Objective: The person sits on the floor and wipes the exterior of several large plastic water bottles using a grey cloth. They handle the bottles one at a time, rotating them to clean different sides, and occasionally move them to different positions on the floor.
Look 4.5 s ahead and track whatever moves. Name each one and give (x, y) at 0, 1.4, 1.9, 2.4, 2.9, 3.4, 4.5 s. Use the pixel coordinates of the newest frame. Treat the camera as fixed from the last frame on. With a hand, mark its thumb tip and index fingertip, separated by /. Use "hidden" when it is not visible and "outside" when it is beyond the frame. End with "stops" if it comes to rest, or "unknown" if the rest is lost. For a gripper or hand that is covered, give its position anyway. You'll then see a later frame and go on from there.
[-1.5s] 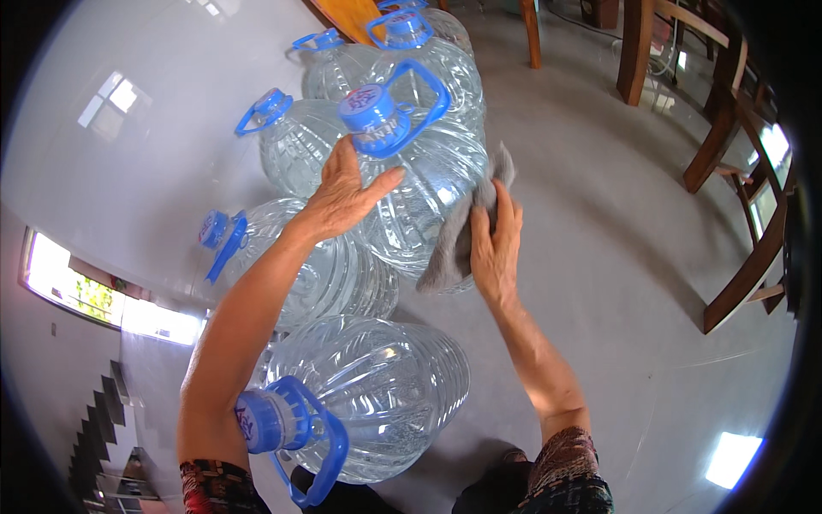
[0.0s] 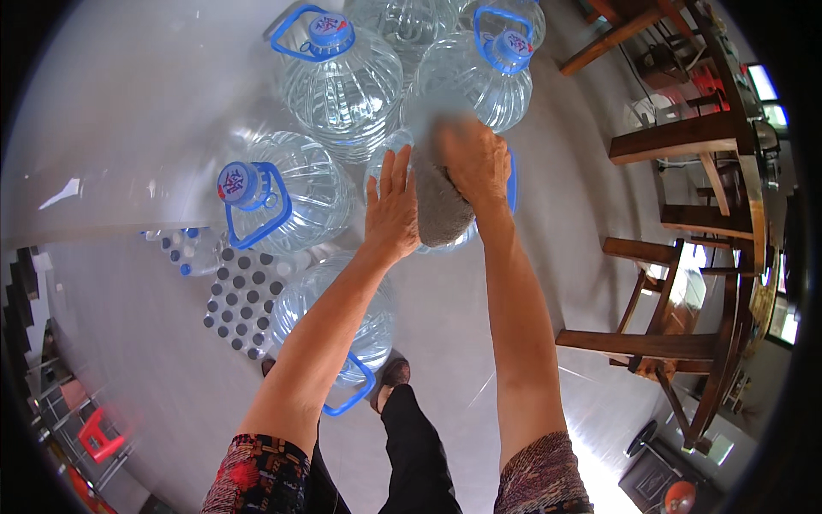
grey cloth: (439, 195) (436, 194) (458, 193) (434, 193) (448, 192) (403, 194) (416, 198)
large clear water bottle with blue cap and handle: (430, 193) (424, 192) (424, 188) (415, 182) (425, 184) (424, 187) (439, 221)
left hand: (431, 215)/(421, 162) (445, 252)/(418, 188) (497, 238)/(434, 195) (504, 221)/(427, 209) (524, 227)/(467, 220) (504, 249)/(467, 227) (500, 299)/(467, 276)
right hand: (440, 136)/(452, 135) (417, 150)/(429, 139) (426, 166)/(417, 140) (437, 190)/(417, 165) (434, 158)/(431, 146) (417, 206)/(399, 192) (417, 212)/(392, 194)

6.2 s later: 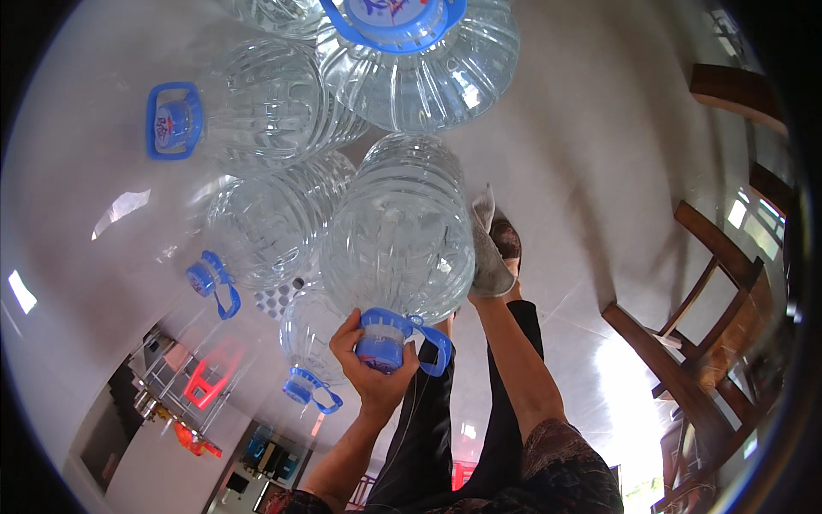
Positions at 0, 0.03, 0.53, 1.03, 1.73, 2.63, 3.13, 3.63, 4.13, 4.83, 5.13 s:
grey cloth: (488, 251) (489, 250) (335, 228) (434, 236) (374, 206) (434, 321) (418, 319) (404, 367) (409, 326) (404, 322) (425, 342)
large clear water bottle with blue cap and handle: (398, 242) (399, 241) (396, 236) (381, 248) (372, 258) (360, 236) (366, 239) (369, 239) (366, 230) (358, 230) (357, 231)
left hand: (409, 347)/(362, 330) (409, 346)/(362, 329) (415, 345)/(370, 329) (422, 346)/(367, 317) (430, 339)/(377, 314) (399, 291)/(345, 249) (390, 292)/(350, 265) (404, 294)/(352, 267) (400, 272)/(344, 260) (385, 255)/(343, 260) (383, 252)/(342, 261)
right hand: (461, 232)/(464, 209) (463, 234)/(466, 208) (351, 264)/(340, 232) (420, 298)/(411, 260) (366, 219)/(363, 202) (438, 295)/(439, 286) (424, 261)/(431, 253) (422, 346)/(436, 329) (425, 313)/(442, 293) (417, 306)/(427, 285) (436, 334)/(444, 308)

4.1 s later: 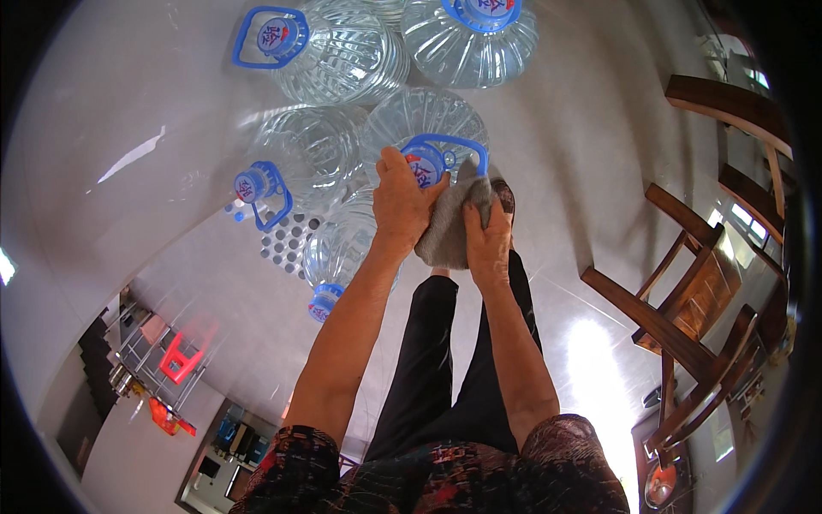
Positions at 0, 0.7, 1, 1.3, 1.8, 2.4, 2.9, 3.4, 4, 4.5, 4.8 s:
grey cloth: (451, 221) (442, 223) (458, 241) (439, 226) (472, 209) (471, 216) (453, 155) (394, 134) (489, 129) (513, 41) (523, 113)
large clear water bottle with blue cap and handle: (425, 144) (420, 143) (420, 142) (426, 142) (422, 141) (416, 143) (408, 149) (403, 161) (416, 144) (428, 131) (429, 135)
left hand: (448, 176)/(403, 166) (444, 157)/(398, 171) (444, 153)/(398, 169) (453, 154)/(404, 171) (455, 159)/(410, 171) (443, 160)/(401, 170) (451, 179)/(404, 176) (454, 178)/(412, 179) (442, 180)/(404, 178) (435, 169)/(399, 166) (429, 170)/(389, 159)
right hand: (466, 206)/(475, 197) (455, 207)/(461, 195) (469, 230)/(472, 215) (443, 206)/(446, 192) (485, 206)/(487, 190) (492, 189)/(482, 174) (460, 147)/(455, 140) (385, 123)/(366, 106) (492, 159)/(483, 127) (507, 59)/(518, 14) (536, 102)/(538, 65)

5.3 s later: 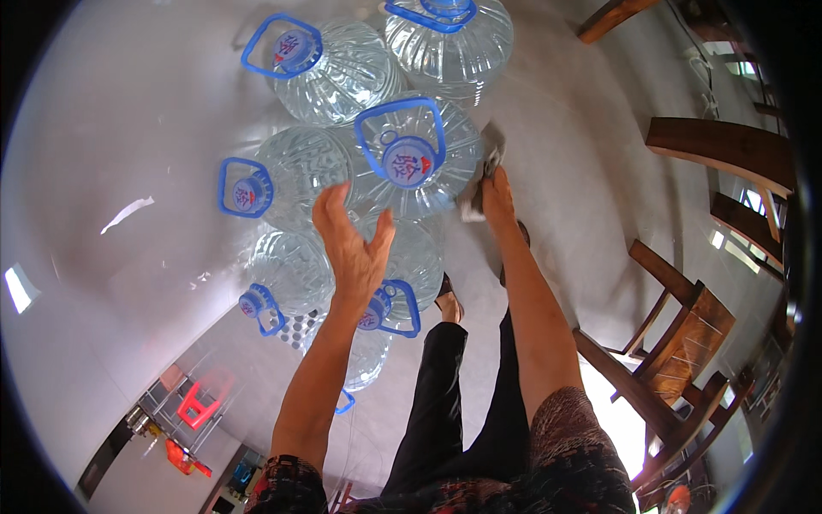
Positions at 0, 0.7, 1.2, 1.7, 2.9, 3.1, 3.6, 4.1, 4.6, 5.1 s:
grey cloth: (480, 186) (429, 141) (480, 166) (427, 123) (462, 160) (430, 106) (465, 143) (424, 217) (435, 196) (386, 224)
large clear water bottle with blue cap and handle: (414, 157) (413, 165) (419, 162) (401, 169) (400, 167) (402, 167) (414, 162) (417, 153) stops
left hand: (386, 216)/(353, 188) (407, 180)/(403, 168) (414, 195)/(409, 182) (400, 195)/(395, 182) (411, 168)/(409, 156) (416, 166)/(412, 154) (426, 162)/(408, 147) (410, 243)/(377, 227) (390, 235)/(388, 224) (342, 213)/(344, 205)
right hand: (482, 180)/(489, 157) (429, 167)/(436, 145) (472, 152)/(470, 149) (428, 157)/(419, 128) (442, 183)/(446, 153) (429, 130)/(418, 106) (447, 194)/(445, 162) (445, 238)/(419, 214) (428, 232)/(405, 217) (390, 178)/(360, 142)

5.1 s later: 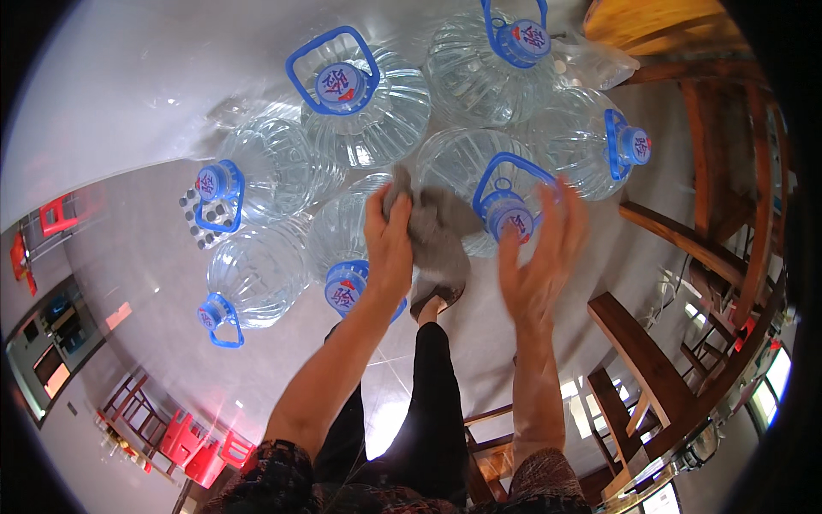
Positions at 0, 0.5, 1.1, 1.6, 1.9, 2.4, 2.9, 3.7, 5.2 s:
grey cloth: (437, 238) (471, 187) (457, 212) (454, 208) (458, 218) (455, 197) (464, 266) (442, 161) (399, 60)
left hand: (411, 194)/(408, 182) (469, 208)/(482, 185) (467, 142)/(462, 135) (456, 223)/(444, 179) (495, 174)/(505, 146) (452, 163)/(422, 158) (453, 223)/(437, 196) (417, 169)/(436, 152) (349, 110)/(330, 69)
right hand: (503, 229)/(521, 189) (507, 186)/(532, 166) (496, 190)/(533, 162) (516, 192)/(539, 169) (512, 191)/(540, 167) (508, 195)/(541, 164) (510, 194)/(540, 161) (509, 198)/(538, 164) (415, 87)/(419, 49)

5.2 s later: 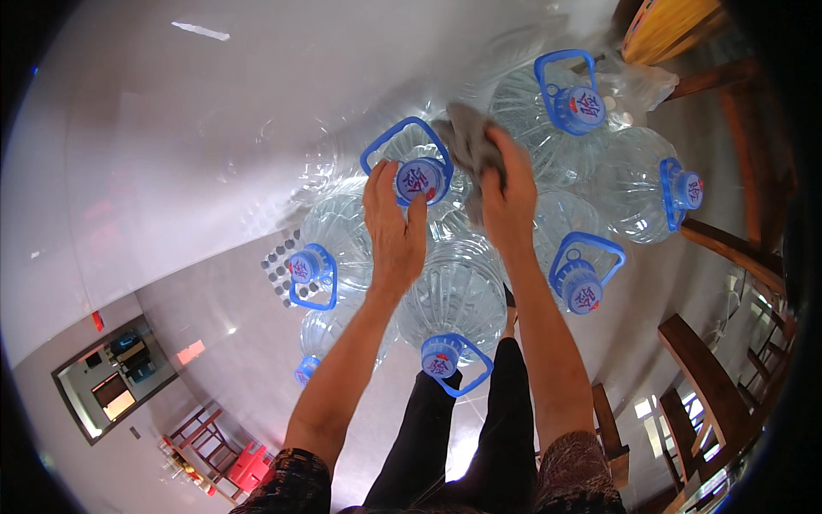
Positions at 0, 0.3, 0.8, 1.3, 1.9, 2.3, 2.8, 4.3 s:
grey cloth: (470, 148) (464, 130) (478, 176) (473, 156) (504, 179) (461, 235) (402, 170) (352, 229)
large clear water bottle with blue cap and handle: (430, 180) (430, 180) (430, 180) (440, 183) (448, 181) (443, 179) (431, 184) (431, 184)
left hand: (433, 206)/(408, 165) (448, 192)/(424, 145) (392, 171)/(351, 170) (446, 194)/(379, 158) (456, 189)/(388, 148) (431, 186)/(374, 152) (337, 254)/(304, 234) (324, 247)/(307, 239)
right hand: (489, 173)/(486, 136) (460, 165)/(459, 137) (483, 209)/(483, 181) (484, 161)/(467, 143) (506, 191)/(510, 185) (450, 240)/(450, 234) (394, 190)/(393, 169) (354, 241)/(349, 225)

